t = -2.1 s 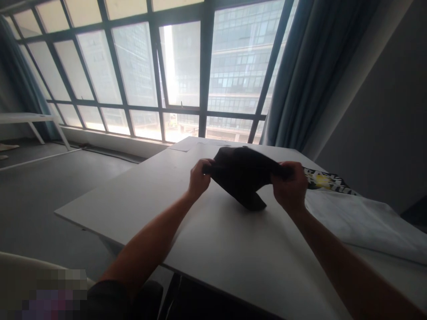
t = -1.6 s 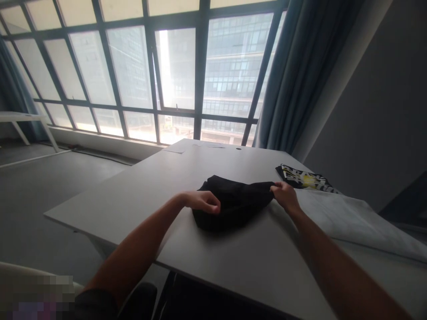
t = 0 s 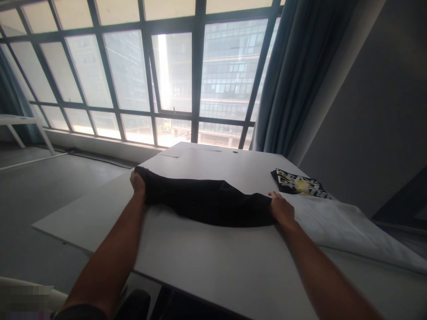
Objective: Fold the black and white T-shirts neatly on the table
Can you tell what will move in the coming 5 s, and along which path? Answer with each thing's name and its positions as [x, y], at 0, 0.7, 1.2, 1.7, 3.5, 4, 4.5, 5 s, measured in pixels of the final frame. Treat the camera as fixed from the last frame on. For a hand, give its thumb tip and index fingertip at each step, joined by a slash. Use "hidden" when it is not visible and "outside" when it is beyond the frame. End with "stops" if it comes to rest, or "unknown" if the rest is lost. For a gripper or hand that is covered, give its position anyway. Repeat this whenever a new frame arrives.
plain black T-shirt: [207, 201] [212, 205] [184, 198] [163, 193] [143, 192] stops
large white T-shirt: [340, 227] [340, 227] [340, 227] [340, 227] [326, 205] [261, 182] [222, 207] [232, 182]
left hand: [147, 168]/[151, 167] [171, 210]/[181, 193] unknown
right hand: [273, 201]/[269, 195] [262, 202]/[257, 196] [250, 222]/[242, 209] [298, 208]/[297, 206] [283, 172]/[278, 171] [297, 151]/[294, 154] [243, 207]/[239, 201] [281, 181]/[282, 180]

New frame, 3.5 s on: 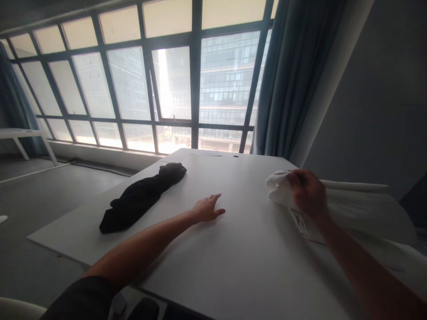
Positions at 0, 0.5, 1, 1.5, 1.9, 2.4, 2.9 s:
large white T-shirt: [337, 206] [267, 183] [226, 212] [235, 185] [234, 216] [231, 226] [217, 217]
left hand: [225, 211]/[222, 194] [240, 169]/[231, 168] [223, 199]/[223, 188] [199, 158]/[199, 160] [209, 220]/[200, 217] [216, 213]/[215, 212] [212, 198]/[209, 189]
right hand: [288, 173]/[283, 172] [301, 149]/[298, 153] [247, 211]/[243, 205] [286, 182]/[287, 181] [281, 219]/[271, 216] [268, 223]/[257, 213] [276, 204]/[275, 204]

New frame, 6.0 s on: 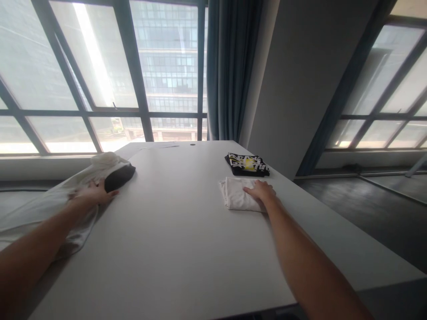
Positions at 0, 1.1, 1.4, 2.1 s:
white T-shirt: [244, 194] [198, 202] [199, 200] [194, 212]
left hand: [119, 186]/[102, 178] [188, 211]/[188, 197] [177, 199]/[182, 200] [176, 203]/[175, 204]
right hand: [243, 188]/[255, 185] [199, 191]/[200, 182] [217, 186]/[213, 183] [209, 201]/[206, 200]

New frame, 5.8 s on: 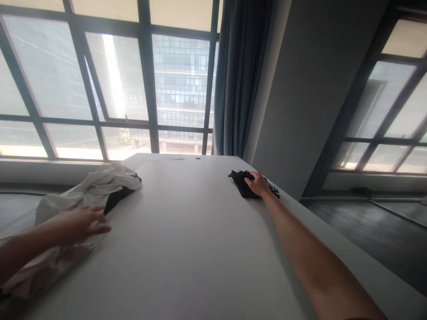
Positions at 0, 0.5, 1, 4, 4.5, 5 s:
black T-shirt with yellow and white print: [250, 183] [211, 191] [201, 231] hidden [89, 200] [52, 230]
left hand: [111, 228]/[105, 229] [196, 218]/[189, 191] [155, 193]/[162, 193] unknown
right hand: [246, 178]/[247, 173] [229, 163]/[229, 154] unknown

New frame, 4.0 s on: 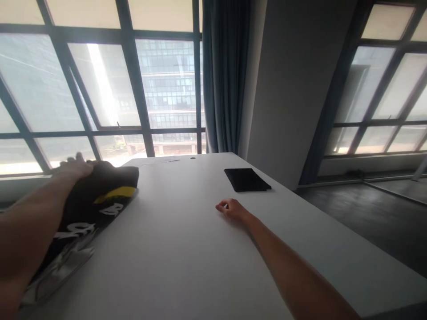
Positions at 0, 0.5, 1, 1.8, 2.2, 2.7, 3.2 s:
black T-shirt with yellow and white print: hidden [85, 207] [52, 238] stops
black T-shirt: [247, 180] [247, 180] [247, 180] [222, 194] [201, 213] [200, 208] [194, 221]
right hand: [216, 206]/[218, 209] [225, 200]/[221, 199] [236, 188]/[238, 186] [228, 210]/[226, 205] [198, 209]/[196, 211] [237, 176]/[233, 183] [215, 216]/[212, 205]

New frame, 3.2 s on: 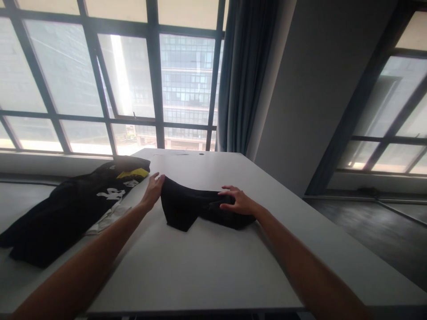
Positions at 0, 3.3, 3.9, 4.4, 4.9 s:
black T-shirt: [204, 204] hidden [138, 169] [205, 193] [211, 198]
right hand: [221, 206]/[219, 196] [242, 201]/[241, 200] [239, 200]/[238, 197] [239, 187]/[235, 186] [234, 195]/[233, 194]

